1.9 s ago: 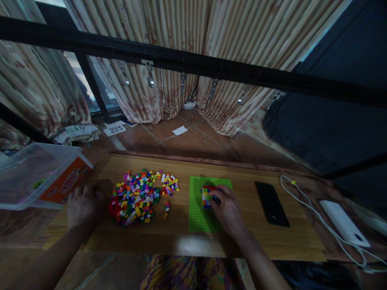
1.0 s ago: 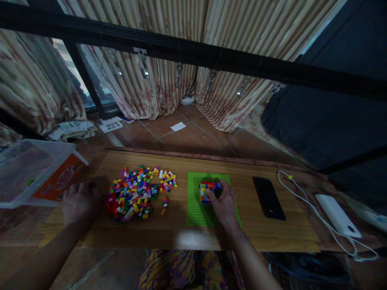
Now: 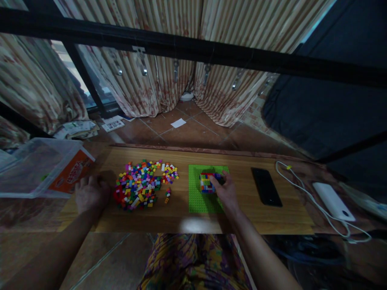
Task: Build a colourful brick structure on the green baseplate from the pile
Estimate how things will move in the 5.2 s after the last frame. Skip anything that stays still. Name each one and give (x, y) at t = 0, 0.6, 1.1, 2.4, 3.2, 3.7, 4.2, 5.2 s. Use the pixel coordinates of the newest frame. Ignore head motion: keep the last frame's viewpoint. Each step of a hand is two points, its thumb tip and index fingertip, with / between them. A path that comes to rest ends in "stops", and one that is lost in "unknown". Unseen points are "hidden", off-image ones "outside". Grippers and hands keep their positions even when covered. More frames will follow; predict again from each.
small yellow-orange brick: (166, 201) (166, 201) (166, 201) (166, 201) (168, 201) (169, 204) (175, 209) (204, 180)
right hand: (213, 176)/(221, 170) (184, 218)/(179, 218) (179, 221)/(174, 221) (178, 224)/(173, 223) (170, 206)/(164, 202) (171, 204)/(168, 208) (177, 210)/(172, 211) (207, 183)/(205, 182)

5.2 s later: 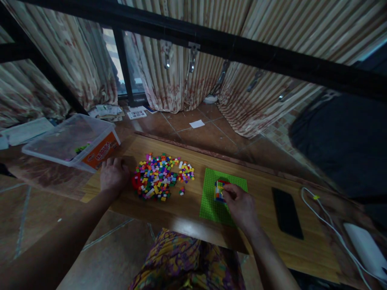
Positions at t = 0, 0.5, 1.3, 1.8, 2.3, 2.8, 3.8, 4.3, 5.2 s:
right hand: (225, 191)/(222, 190) (221, 186)/(219, 191) (219, 191)/(215, 191) (222, 186)/(220, 188) (223, 187)/(220, 190) (225, 196)/(221, 189) (228, 201)/(234, 183) (228, 202)/(238, 184) (155, 217)/(148, 212)

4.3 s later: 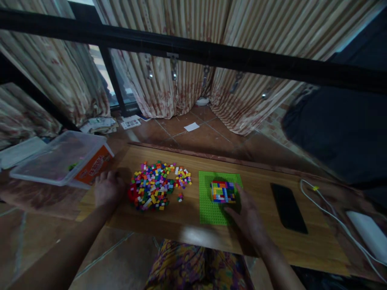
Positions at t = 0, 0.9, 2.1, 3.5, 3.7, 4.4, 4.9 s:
yellow brick: hidden hidden hidden hidden (160, 202) (216, 196) (218, 191)
right hand: (227, 205)/(235, 185) (154, 229)/(145, 224) (160, 222)/(152, 216) (151, 197)/(151, 197) (164, 204)/(160, 201) (220, 196)/(218, 199) (223, 196)/(221, 196)

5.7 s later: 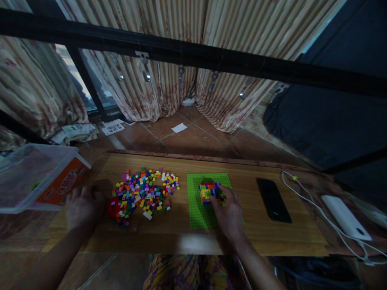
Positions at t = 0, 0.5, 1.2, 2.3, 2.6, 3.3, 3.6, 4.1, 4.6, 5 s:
small pink brick: (135, 229) (135, 229) (135, 229) (135, 229) (135, 229) (178, 213) (197, 206) (204, 200) (203, 198) hidden
right hand: (214, 196)/(219, 185) (215, 212)/(213, 201) (211, 212)/(211, 199) (173, 237)/(169, 228) (152, 242)/(148, 239) (148, 232)/(148, 239) (198, 209)/(194, 208) (206, 199)/(206, 202) (206, 199)/(204, 200) (206, 200)/(202, 200)

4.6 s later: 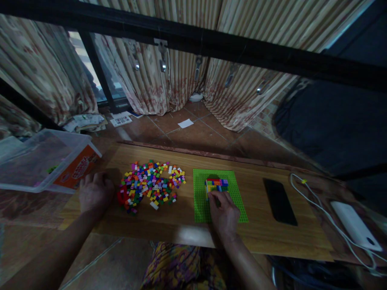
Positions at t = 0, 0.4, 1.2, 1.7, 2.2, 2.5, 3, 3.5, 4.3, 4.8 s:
long white brick: (154, 205) (154, 205) (154, 205) (154, 205) (154, 205) (154, 205) (154, 205) (154, 207) (167, 210) (169, 208)
narrow white brick: (170, 169) (170, 169) (170, 169) (170, 169) (170, 169) (170, 169) (170, 169) (170, 169) (170, 169) (181, 183)
right hand: (212, 194)/(210, 195) (212, 195)/(208, 195) (212, 197)/(208, 197) (213, 198)/(208, 195) (197, 232)/(190, 231) (189, 232)/(184, 232) (180, 231)/(176, 231) (153, 212)/(152, 207) (172, 203)/(167, 198) (171, 171)/(167, 168)

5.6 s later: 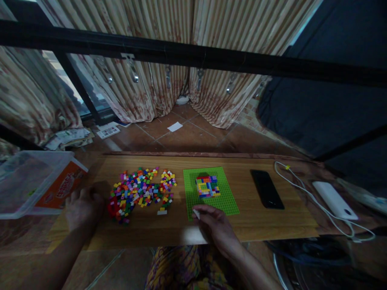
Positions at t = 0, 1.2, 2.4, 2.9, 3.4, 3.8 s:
narrow white brick: (197, 213) (224, 188) (214, 184) stops
right hand: (198, 215)/(194, 209) (227, 191)/(225, 189) (218, 184)/(218, 180) (215, 181)/(216, 178) stops

